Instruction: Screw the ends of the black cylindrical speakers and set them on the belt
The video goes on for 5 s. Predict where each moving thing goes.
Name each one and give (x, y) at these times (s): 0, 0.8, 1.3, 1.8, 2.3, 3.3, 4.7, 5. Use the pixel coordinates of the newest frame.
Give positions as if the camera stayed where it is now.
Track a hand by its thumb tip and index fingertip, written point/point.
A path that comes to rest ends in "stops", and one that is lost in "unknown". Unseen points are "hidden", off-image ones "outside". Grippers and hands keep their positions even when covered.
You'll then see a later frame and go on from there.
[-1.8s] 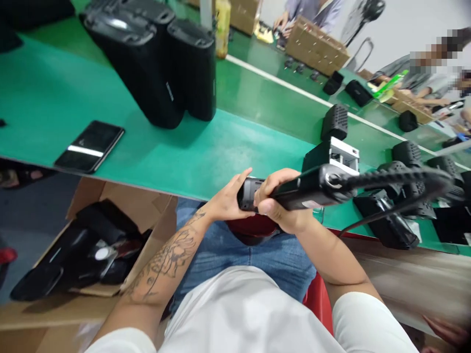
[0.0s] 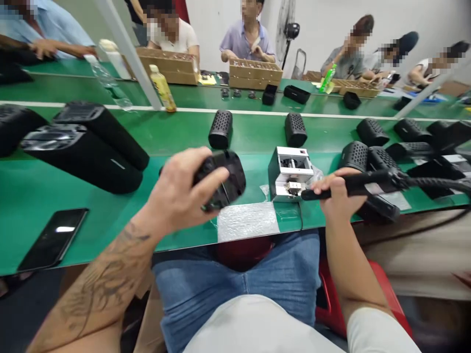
black electric screwdriver: (353, 184) (333, 169) (350, 192) (305, 215) (304, 211) (327, 169) (270, 213) (284, 211)
black cylindrical speaker: (213, 180) (233, 219) (237, 221) stops
left hand: (215, 198)/(218, 171) (256, 235)/(270, 202) (216, 246)/(201, 208) (222, 244)/(204, 209) (221, 244)/(204, 207) (224, 242)/(211, 212) (230, 244)/(216, 207) (227, 241)/(213, 208)
right hand: (332, 177)/(336, 176) (314, 166)/(318, 168) (323, 190)/(324, 183) (275, 222)/(284, 218) (263, 223)/(277, 220) (304, 165)/(312, 168) (229, 238)/(250, 228) (247, 231)/(258, 217)

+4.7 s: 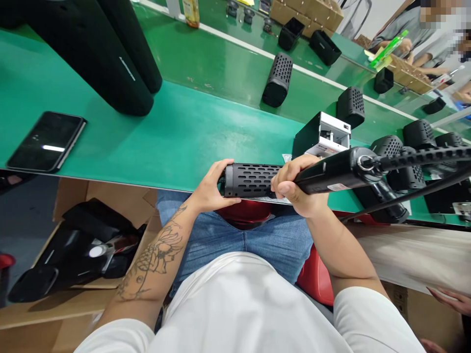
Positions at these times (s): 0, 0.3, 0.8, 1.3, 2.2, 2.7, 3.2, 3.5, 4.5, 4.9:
black electric screwdriver: (327, 174) (356, 174) (385, 150) (380, 201) (283, 167) (269, 174) (339, 182) (428, 192) outside (460, 203)
black cylindrical speaker: (254, 181) (253, 181) (258, 182) (258, 181) (245, 180) (241, 180) (240, 182) (252, 184) (260, 189) (262, 181)
left hand: (241, 201)/(234, 161) (237, 197)/(230, 161) (236, 197)/(229, 162) (242, 201)/(235, 159) (245, 202)/(238, 159) (244, 201)/(239, 159) (245, 202)/(240, 161) (247, 208)/(225, 178) (249, 194)/(272, 186) (260, 196)/(262, 164)
right hand: (271, 189)/(286, 186) (308, 184)/(304, 176) (362, 136)/(360, 145) (333, 226)/(316, 185) (219, 190)/(242, 179) (209, 204)/(235, 176) unknown

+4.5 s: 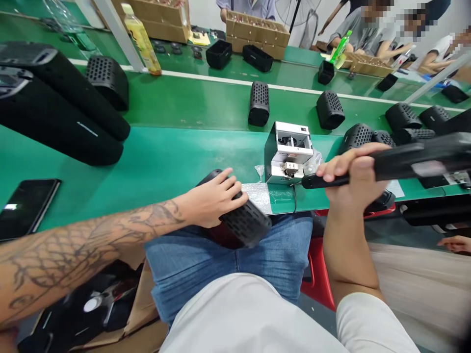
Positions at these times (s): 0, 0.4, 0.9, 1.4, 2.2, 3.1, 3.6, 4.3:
black electric screwdriver: (394, 165) (357, 205) (319, 189) (307, 191) (325, 151) (267, 197) (266, 198) (327, 144)
black cylindrical speaker: (235, 208) (238, 199) stops
left hand: (225, 216)/(246, 202) (238, 214)/(235, 182) (239, 214)/(236, 181) (240, 215)/(236, 181) (239, 218)/(235, 180) (238, 215)/(237, 181) stops
right hand: (366, 158)/(357, 156) (318, 219)/(318, 202) (278, 198)/(290, 194) (265, 203)/(284, 199) (297, 144)/(309, 149) (228, 219)/(240, 203) (221, 225)/(238, 212) (306, 134)/(313, 143)

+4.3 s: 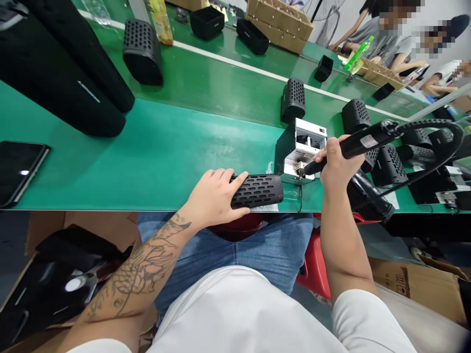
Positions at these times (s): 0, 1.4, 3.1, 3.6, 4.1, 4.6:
black electric screwdriver: (353, 146) (237, 192) (340, 171) (355, 149) (407, 191) (352, 190)
black cylindrical speaker: (247, 191) (227, 194) (243, 85) stops
black cylindrical speaker: (143, 52) (143, 52) (162, 47) (214, 161) (243, 193) (242, 193)
left hand: (243, 207)/(245, 175) (230, 216)/(222, 172) (177, 66)/(141, 55) (194, 189)/(177, 151) (218, 216)/(214, 177) (218, 217)/(213, 177)
right hand: (335, 133)/(336, 143) (171, 227)/(211, 203) (352, 166)/(336, 167) (337, 140)/(337, 149) (382, 190)/(366, 178) (317, 199)/(313, 193)

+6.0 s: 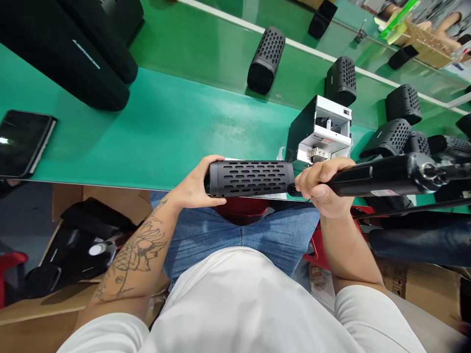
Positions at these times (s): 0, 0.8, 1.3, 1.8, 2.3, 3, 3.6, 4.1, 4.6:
black electric screwdriver: (368, 177) (446, 172) (393, 141) (368, 198) (323, 183) (379, 168) (388, 143) (315, 204) (263, 171)
black cylindrical speaker: (251, 178) (250, 178) (249, 178) (252, 178) (250, 179) (249, 178) (251, 177) (245, 178) (236, 178)
right hand: (312, 190)/(323, 186) (430, 191)/(406, 160) (369, 131)/(369, 136) (332, 230)/(305, 182) (263, 203)/(280, 188) (320, 182)/(310, 167) (365, 129)/(365, 142) (232, 232)/(252, 182) (190, 198)/(226, 177)

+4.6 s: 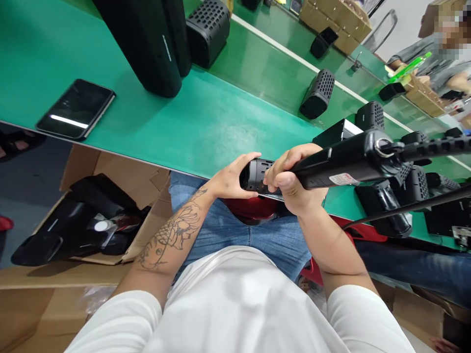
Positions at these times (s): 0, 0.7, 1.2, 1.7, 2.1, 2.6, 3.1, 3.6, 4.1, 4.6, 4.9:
black electric screwdriver: (335, 165) (325, 170) outside (405, 161) (432, 173) outside (421, 191) (412, 188) (454, 174) (449, 180) (434, 195)
black cylindrical speaker: (263, 176) (261, 177) (269, 183) (271, 190) (274, 188) (278, 176) (281, 178) (280, 178) (278, 175) (280, 177) (280, 179)
left hand: (255, 196)/(261, 156) (258, 197)/(263, 156) (258, 204)/(243, 173) (246, 195)/(261, 182) (268, 186)/(288, 193) (278, 192)/(290, 162) (281, 194)/(293, 163) (281, 194)/(293, 164) (280, 191)/(290, 161) (275, 193)/(285, 161) (278, 193)/(287, 161)
right hand: (272, 177)/(282, 169) (267, 191)/(282, 177) (451, 191)/(405, 170) (393, 149)/(383, 155) (439, 162)/(411, 161) (445, 213)/(420, 191) (381, 192)/(372, 187) (362, 190)/(362, 188) (420, 160)/(404, 163) (415, 166)/(405, 169) (378, 197)/(367, 189)

